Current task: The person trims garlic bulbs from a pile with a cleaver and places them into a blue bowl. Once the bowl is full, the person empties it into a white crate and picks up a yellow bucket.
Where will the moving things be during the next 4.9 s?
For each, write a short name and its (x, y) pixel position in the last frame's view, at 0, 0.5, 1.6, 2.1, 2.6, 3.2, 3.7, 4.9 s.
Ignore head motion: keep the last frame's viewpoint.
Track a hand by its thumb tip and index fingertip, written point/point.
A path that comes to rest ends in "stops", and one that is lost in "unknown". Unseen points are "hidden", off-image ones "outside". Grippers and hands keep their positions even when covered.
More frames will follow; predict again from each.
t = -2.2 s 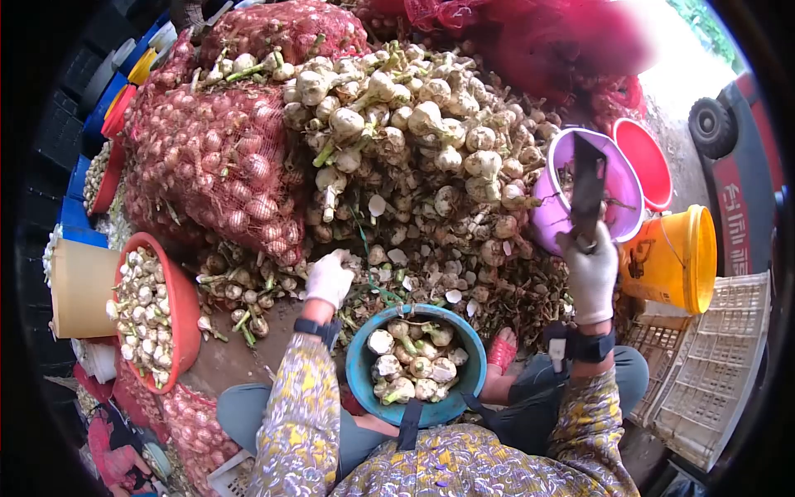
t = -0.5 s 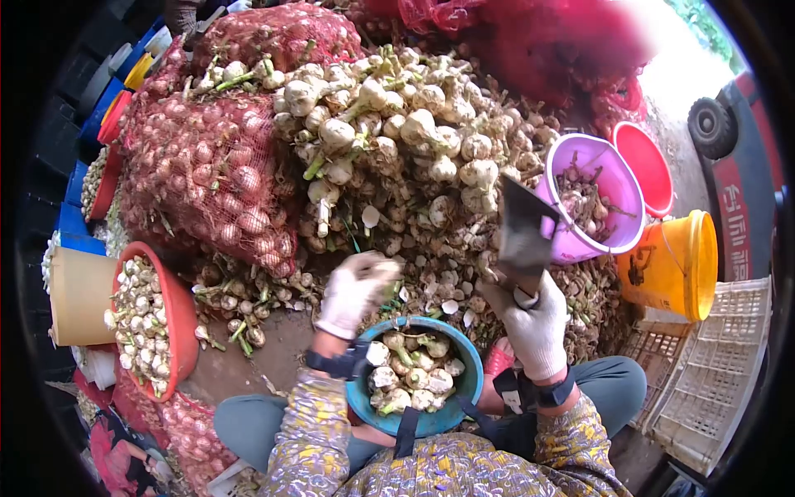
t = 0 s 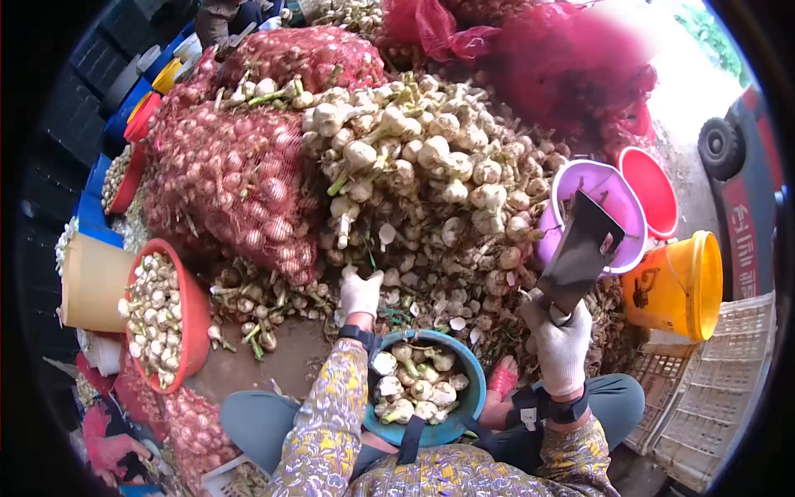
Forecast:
steel cleaver: (580, 252) (534, 241) (474, 251) (430, 274) (398, 331) (437, 292) (452, 264) (431, 310)
green string: (380, 288) hidden (251, 377) stops
small garlic bulb: hidden hidden (328, 284) (375, 278) (395, 312) hidden hidden hidden
large garlic bulb with stalk: hidden hidden (342, 323) (342, 323) (342, 323) (350, 322) (399, 299) (373, 373)
left hand: (377, 273)/(352, 267) (271, 374)/(265, 371) (341, 293)/(336, 283) (383, 289)/(373, 270) (402, 334)/(401, 311) (364, 336)/(358, 310) (371, 321)/(377, 309) (394, 402)/(387, 349)
right hand: (523, 311)/(532, 297) (483, 302)/(494, 292) (453, 303)/(460, 288) (447, 313)/(456, 304) (441, 335)/(442, 328) (459, 334)/(464, 319) (433, 305)/(431, 303) (459, 338)/(462, 332)

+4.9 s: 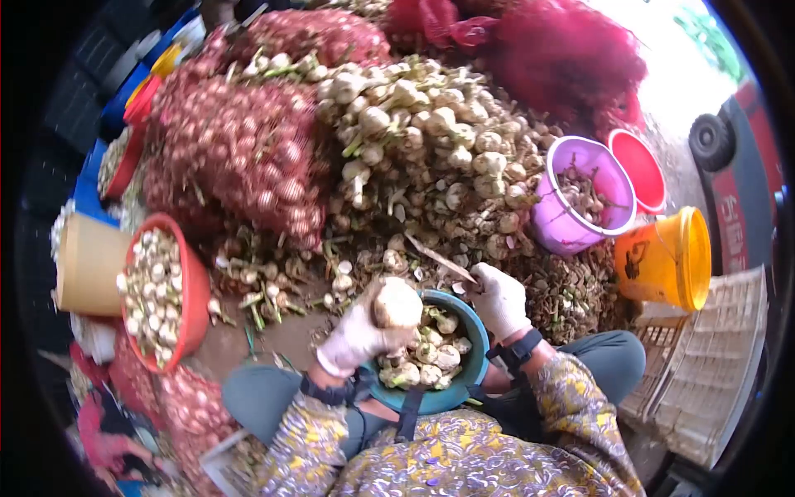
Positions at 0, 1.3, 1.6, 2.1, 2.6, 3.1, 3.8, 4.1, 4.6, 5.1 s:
steel cleaver: (441, 260) (392, 295) (421, 267) (451, 254) (422, 264) (407, 296) (438, 252) (429, 258) (399, 297) (424, 285)
large garlic bulb with stalk: (396, 304) (396, 275) (404, 287) (388, 321) hidden hidden hidden hidden hidden hidden
small garlic bulb: hidden (332, 302) (332, 302) (332, 302) (347, 278) (398, 286) hidden hidden hidden hidden
white garlic bulb: (394, 260) (394, 260) (394, 260) (394, 260) (394, 260) (394, 260) (395, 258) (397, 258) (403, 277) (415, 310)
left hand: (417, 334)/(405, 288) (403, 298)/(404, 267) (423, 306)/(412, 277) (386, 342)/(398, 318) (355, 290)/(352, 273) (405, 301)/(402, 280) (401, 271)/(392, 257) (407, 269)/(402, 250) (410, 297)/(411, 269) (412, 329)/(427, 315)
right hand: (468, 286)/(471, 280) (440, 304)/(441, 296) (456, 287)/(462, 282) (467, 288)/(473, 277) (442, 287)/(448, 276) (443, 303)/(447, 298) (463, 286)/(466, 276) (451, 281)/(456, 272) (443, 307)/(446, 297) (452, 297)/(455, 291)

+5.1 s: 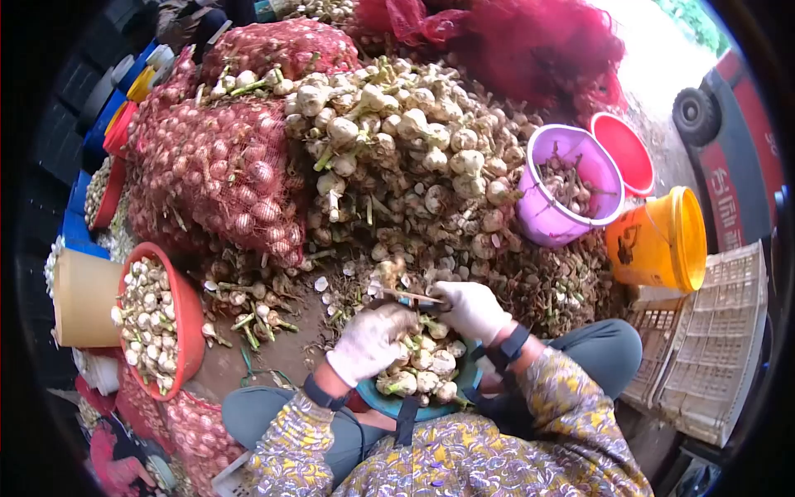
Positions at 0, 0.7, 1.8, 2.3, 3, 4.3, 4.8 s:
steel cleaver: (407, 297) (441, 229) (412, 270) (433, 255) (397, 283) (425, 247) (388, 293)
white garlic bulb: hidden (377, 251) (395, 318) hidden hidden hidden hidden
white garlic bulb: hidden hidden hidden (386, 239) (400, 272) hidden hidden
garlic bulb with white stalk: (330, 186) (330, 186) (330, 186) (330, 186) (330, 186) (343, 212) (378, 274)
left hand: (398, 344)/(412, 328) (384, 261)/(380, 242) (414, 337)/(398, 305) (394, 251)/(390, 237) (411, 292)/(402, 266) (345, 239)/(344, 234) (394, 311)/(393, 283)
right hand: (437, 306)/(439, 300) (442, 272)/(446, 262) (444, 298)/(444, 289) (454, 291)/(456, 277) (438, 298)/(440, 292) (440, 283)/(451, 274) (432, 307)/(436, 297)

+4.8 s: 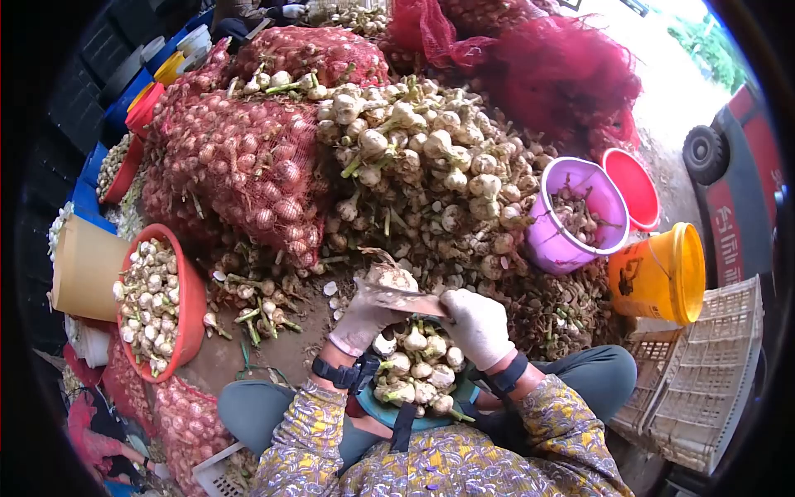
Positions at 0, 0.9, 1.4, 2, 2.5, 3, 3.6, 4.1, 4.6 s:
steel cleaver: (402, 299) (426, 318) (449, 277) (427, 271) (389, 310) (416, 274) (438, 274) (411, 277) (415, 302)
garlic bulb with white stalk: (395, 281) (406, 346) hidden hidden hidden hidden hidden hidden hidden
brownish garlic bulb: hidden hidden hidden (360, 275) (392, 292) (392, 303) hidden hidden hidden
white garlic bulb: hidden hidden hidden hidden hidden hidden (402, 248) (408, 264) (402, 289)
left hand: (406, 317)/(408, 291) (399, 370)/(419, 363) (379, 306)/(379, 294) (363, 290)/(364, 283) (406, 320)/(397, 293) (412, 329)/(397, 291) (403, 263)/(405, 254) (418, 291)/(417, 281) (415, 315)/(406, 286)
right hand: (443, 317)/(448, 308) (458, 335)/(454, 319) (470, 306)/(469, 292) (443, 301)/(449, 288) (436, 321)/(439, 315) (450, 300)/(458, 296) (459, 308)/(463, 294) (443, 296)/(448, 289) (449, 306)/(450, 302)

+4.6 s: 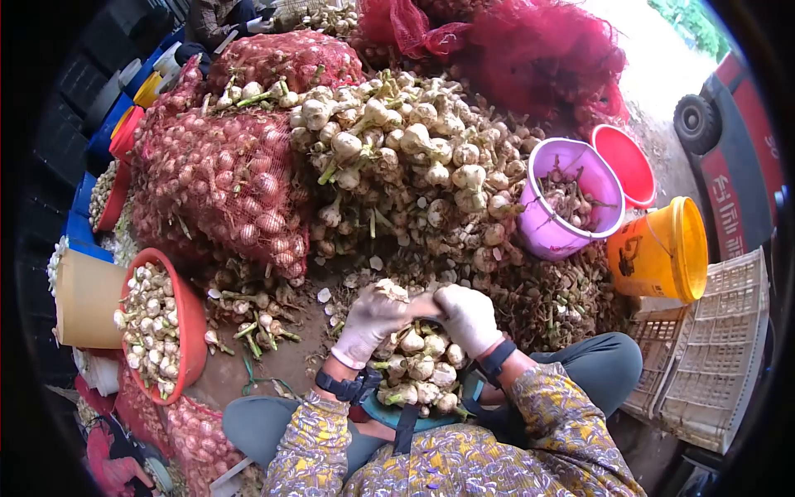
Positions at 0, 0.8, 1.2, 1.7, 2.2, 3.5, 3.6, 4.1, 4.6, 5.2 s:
steel cleaver: (404, 306) (418, 282) (417, 270) (437, 238) (387, 329) (425, 253) (434, 241) (409, 302) (401, 322) (429, 299)
dirty garlic bulb: (330, 215) (330, 215) (332, 214) (415, 308) (396, 304) hidden hidden hidden hidden hidden
garlic bulb with green stalk: hidden hidden hidden hidden hidden (381, 281) (403, 287) (392, 315) (390, 314) (402, 363)
left hand: (404, 321)/(394, 290) (395, 394)/(413, 369) (354, 237)/(339, 220) (427, 331)/(418, 282) (397, 326)/(396, 294) (388, 280)/(375, 282) (417, 294)/(404, 278) (411, 330)/(397, 301) (405, 342)/(400, 318) (407, 393)/(414, 379)
right hand: (439, 307)/(440, 303) (448, 312)/(449, 298) (441, 303)/(449, 290) (426, 285)/(422, 280) (438, 331)/(440, 322) (416, 290)/(420, 280) (419, 285)/(422, 277) (430, 318)/(438, 310) (436, 321)/(435, 316) (446, 317)/(451, 305)

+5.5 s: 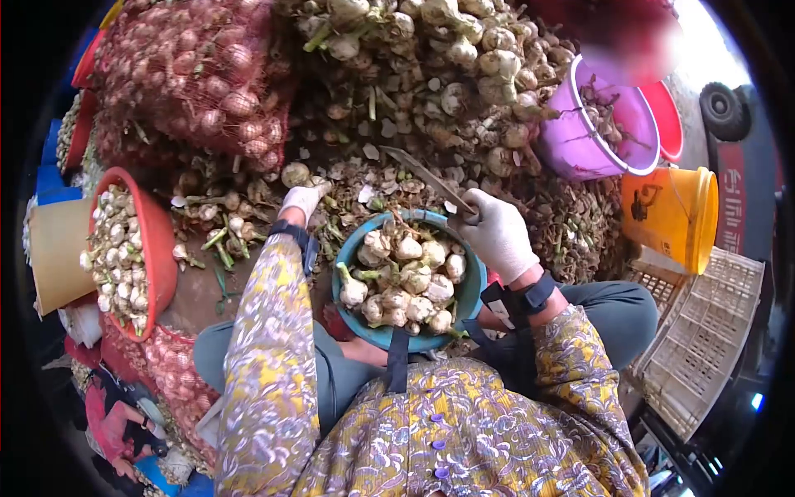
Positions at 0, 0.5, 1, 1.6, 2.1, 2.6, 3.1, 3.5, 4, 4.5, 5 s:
steel cleaver: (426, 178) (410, 200) (374, 256) (430, 200) (439, 194) (428, 225) (416, 240) (410, 209) (419, 170) (422, 171) (380, 241)
garlic bulb with green stalk: (318, 188) (390, 199) (383, 232) (406, 288) hidden hidden hidden hidden hidden hidden hidden
round garlic bulb: (296, 175) (296, 175) (296, 175) (296, 175) (296, 175) (296, 175) (296, 175) (296, 175) (308, 170) (353, 168) (386, 204)
left hand: (327, 183)/(316, 196) (383, 236)/(387, 205) (396, 262)/(387, 221) (399, 322)/(429, 303) (343, 253)/(329, 261) (395, 339)/(408, 324) (405, 298)/(399, 266) (310, 191)/(301, 197) (309, 175)/(304, 176) (356, 188)/(349, 148) (388, 234)/(393, 204)
right hand: (452, 222)/(463, 205) (444, 224)/(448, 213) (440, 262)/(435, 256) (471, 219)/(475, 206) (461, 226)/(459, 206) (463, 245)/(464, 230) (459, 253)/(463, 250) (447, 232)/(453, 218) (432, 210)/(445, 196) (441, 211)/(450, 195) (450, 245)/(451, 238)

